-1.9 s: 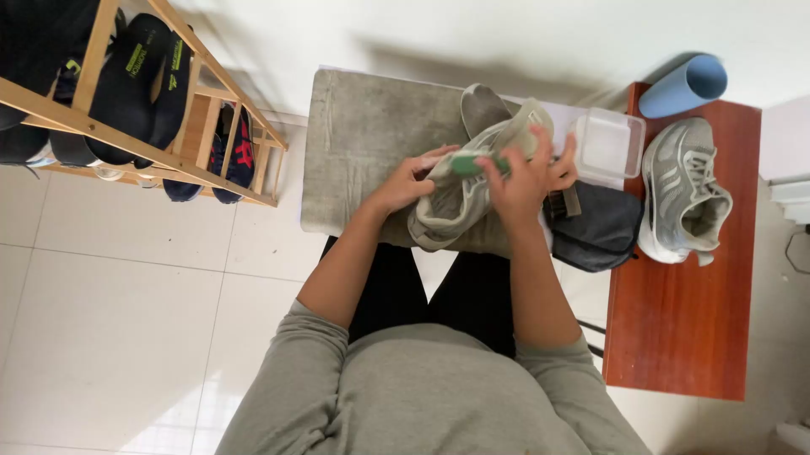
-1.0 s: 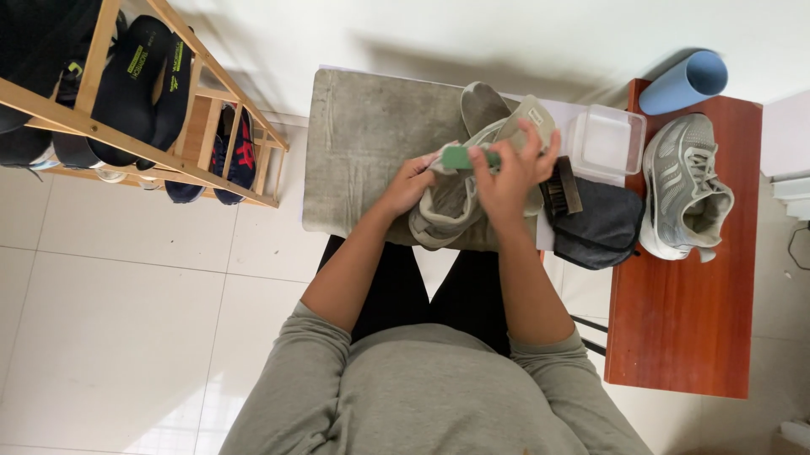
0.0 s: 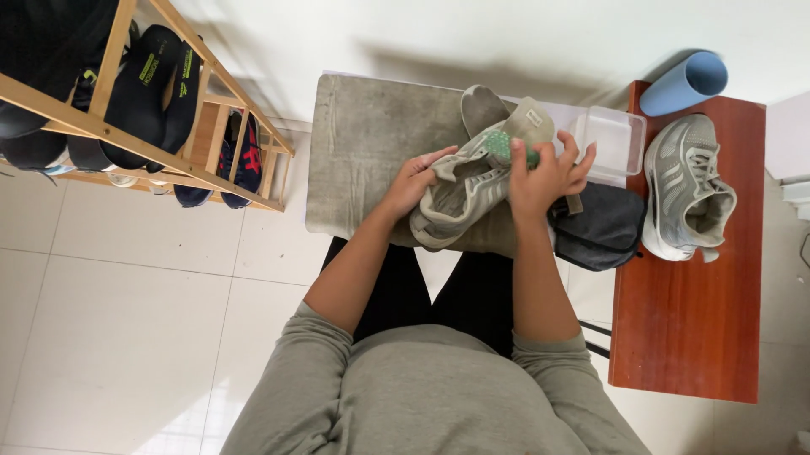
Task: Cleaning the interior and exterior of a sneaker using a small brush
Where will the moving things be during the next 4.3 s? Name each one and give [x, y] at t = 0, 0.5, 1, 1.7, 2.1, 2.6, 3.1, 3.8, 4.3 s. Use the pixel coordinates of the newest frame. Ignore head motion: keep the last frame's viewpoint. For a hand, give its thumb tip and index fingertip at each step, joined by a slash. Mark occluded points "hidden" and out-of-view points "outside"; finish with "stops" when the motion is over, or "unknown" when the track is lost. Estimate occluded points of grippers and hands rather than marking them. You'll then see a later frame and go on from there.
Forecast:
grey unlaced sneaker: [473, 181] [476, 179] [475, 178] [475, 180] [475, 180] [475, 180] [473, 176] [443, 177] [448, 177]
small green brush with white bristles: [511, 150] [537, 168] [530, 176] [529, 181] [531, 184] [540, 179] [515, 180] [519, 148] [523, 150]
left hand: [437, 183]/[456, 148] [452, 156]/[458, 145] [448, 135]/[448, 147] [416, 149]/[419, 125] [413, 182]/[408, 153] [415, 154]/[389, 140] [435, 172]/[436, 166] [441, 214]/[412, 177] [475, 249]/[450, 187]
right hand: [512, 138]/[532, 153] [550, 159]/[551, 181] [543, 165]/[543, 187] [545, 172]/[539, 194] [546, 176]/[541, 196] [551, 186]/[530, 206] [502, 204]/[528, 184] [492, 160]/[508, 171] [492, 162]/[513, 175]

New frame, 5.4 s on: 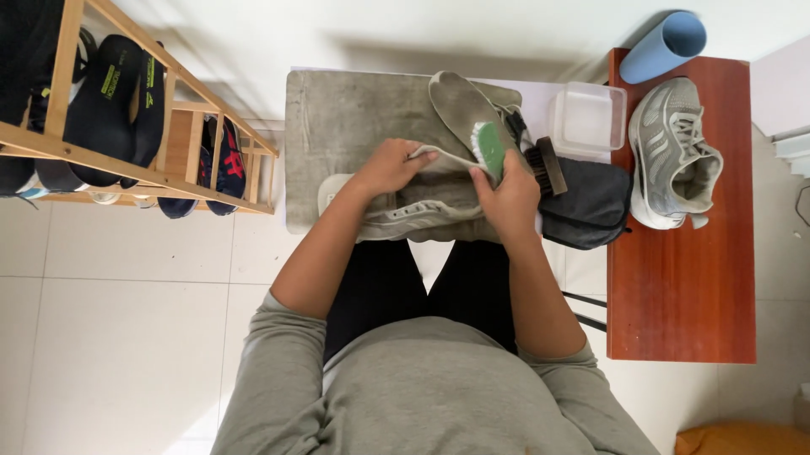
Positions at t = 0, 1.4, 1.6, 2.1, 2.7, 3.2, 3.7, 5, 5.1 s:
small green brush with white bristles: [490, 153] [611, 112] [598, 125] [597, 117] [436, 165] [436, 164] [411, 176] [410, 176] [417, 166]
left hand: [434, 151]/[424, 165] [427, 151]/[422, 155] [433, 151]/[427, 157] [431, 151]/[427, 156] [426, 131]/[431, 136] [430, 137]/[432, 142] [433, 138]/[431, 143] [430, 137]/[428, 144] [428, 137]/[424, 144]
right hand: [475, 168]/[498, 169] [618, 116]/[620, 134] [603, 130]/[601, 126] [608, 123]/[607, 119] [440, 160]/[452, 157] [446, 162]/[460, 154] [417, 173]/[428, 166] [407, 183]/[422, 171] [417, 171]/[434, 159]

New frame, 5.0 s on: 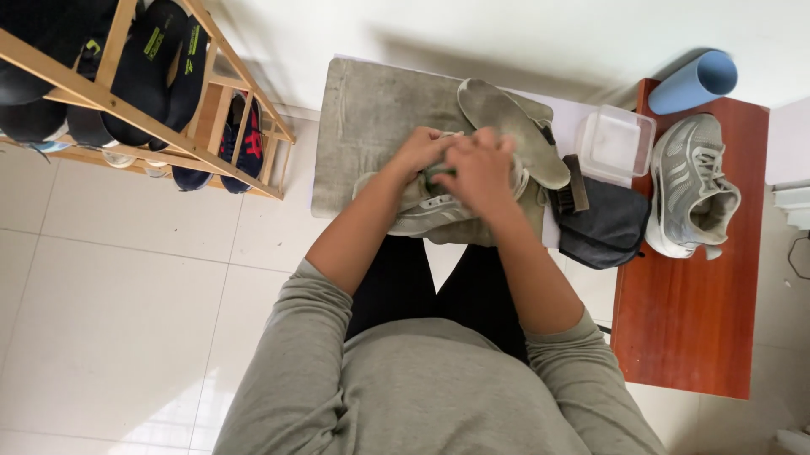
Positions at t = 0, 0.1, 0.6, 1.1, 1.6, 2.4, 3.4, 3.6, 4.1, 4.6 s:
grey unlaced sneaker: [433, 193] [434, 191] [436, 195] [437, 192] [440, 178] stops
small green brush with white bristles: [438, 173] [445, 164] [471, 170] [500, 157] [443, 168] [438, 160] [450, 154] [441, 156] [457, 149] [435, 161]
left hand: [457, 139]/[453, 146] [457, 138]/[450, 146] [469, 158]/[458, 149] [429, 158]/[435, 151] [421, 140]/[429, 138] stops
right hand: [435, 180]/[450, 170] [446, 170]/[463, 160] [472, 169]/[492, 166] [503, 160]/[524, 159] [444, 176]/[455, 169] [435, 166]/[449, 154] [450, 158]/[471, 142] [442, 158]/[456, 140] [452, 154]/[481, 141] [423, 166]/[453, 156]

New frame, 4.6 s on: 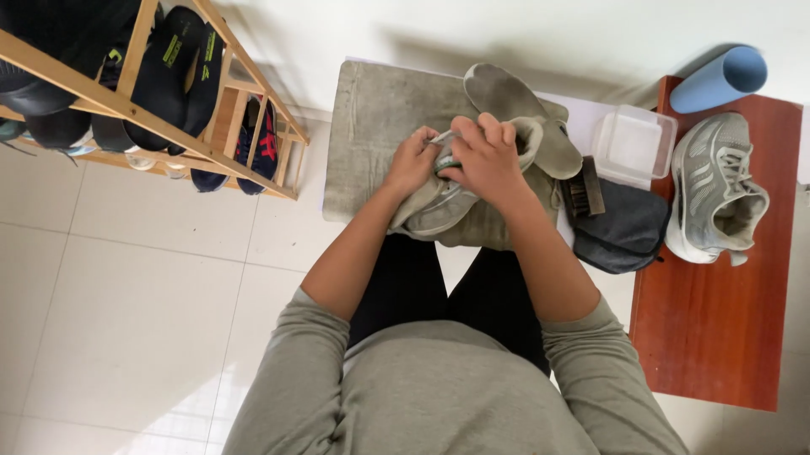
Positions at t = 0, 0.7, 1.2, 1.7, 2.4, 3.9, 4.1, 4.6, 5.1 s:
grey unlaced sneaker: [458, 179] [458, 179] [461, 175] [459, 179] [459, 178] [476, 177] stops
small green brush with white bristles: [448, 163] [445, 161] [471, 148] [452, 158] [463, 153] [515, 139] [503, 134] [498, 134] [493, 135]
left hand: [437, 144]/[442, 140] [437, 145]/[441, 141] [437, 145]/[439, 141] [437, 146]/[441, 142] [436, 145]/[439, 142] [476, 139]/[478, 124] [471, 133]/[481, 127] [466, 124]/[472, 124] [468, 127]/[473, 127]
right hand: [436, 168]/[466, 158] [435, 169]/[460, 151] [469, 149]/[495, 138] [441, 162]/[468, 150] [458, 157]/[484, 145] [525, 141]/[538, 135] [512, 125]/[521, 135] [481, 140]/[484, 148] [502, 123]/[509, 119]

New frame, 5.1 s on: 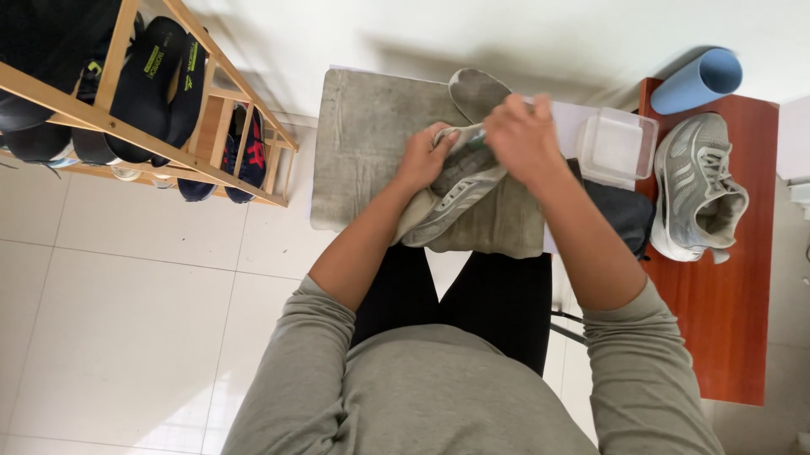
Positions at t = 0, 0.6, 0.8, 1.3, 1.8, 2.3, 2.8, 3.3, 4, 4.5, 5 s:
grey unlaced sneaker: [458, 182] [456, 185] [456, 184] [457, 184] [461, 180] [439, 163] [454, 162] [463, 161] [418, 135] [426, 134] [439, 148]
small green brush with white bristles: [478, 140] hidden hidden hidden [473, 144] [490, 185] [482, 178] [493, 184] [491, 176] [504, 145] [447, 200]
left hand: [453, 133]/[458, 133] [452, 132]/[457, 134] [453, 131]/[457, 132] [452, 131]/[457, 133] [451, 131]/[456, 131] [396, 144]/[396, 145] [422, 149]/[400, 124] [452, 96]/[438, 80] [345, 137]/[329, 130] [380, 174]/[378, 128] [407, 176]/[400, 117]
right hand: [487, 129]/[494, 124] [463, 147]/[467, 148] [475, 142]/[486, 144] [459, 147]/[472, 153] [485, 144]/[498, 134] [463, 202]/[498, 166] [464, 187]/[485, 163] [477, 191]/[496, 180] [465, 186]/[512, 155] [472, 152]/[508, 119] [447, 206]/[453, 194]

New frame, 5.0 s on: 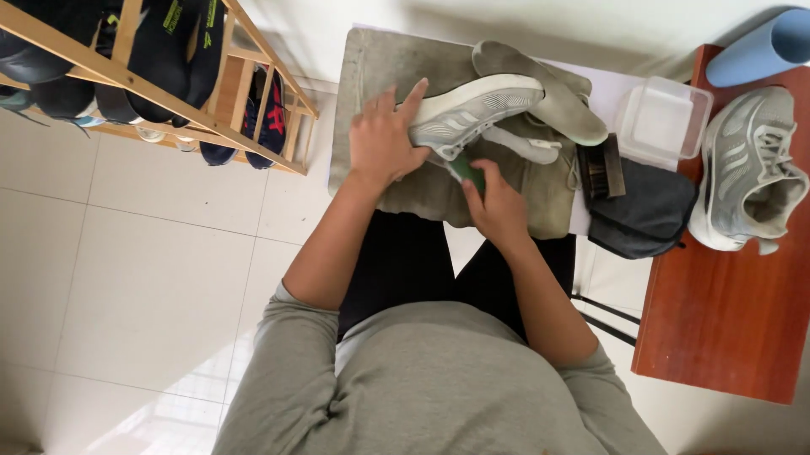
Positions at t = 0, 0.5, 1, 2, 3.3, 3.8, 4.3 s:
grey unlaced sneaker: [462, 116] [463, 108] [461, 99] [456, 91] stops
left hand: [426, 145]/[422, 81] [443, 152]/[424, 79] [451, 145]/[415, 82] [452, 125]/[410, 75] stops
right hand: [467, 180]/[473, 167] [449, 154]/[467, 152] [425, 168]/[428, 166] [438, 149]/[442, 155] [421, 159]/[423, 159] [449, 148]/[458, 151] [452, 141]/[457, 138]

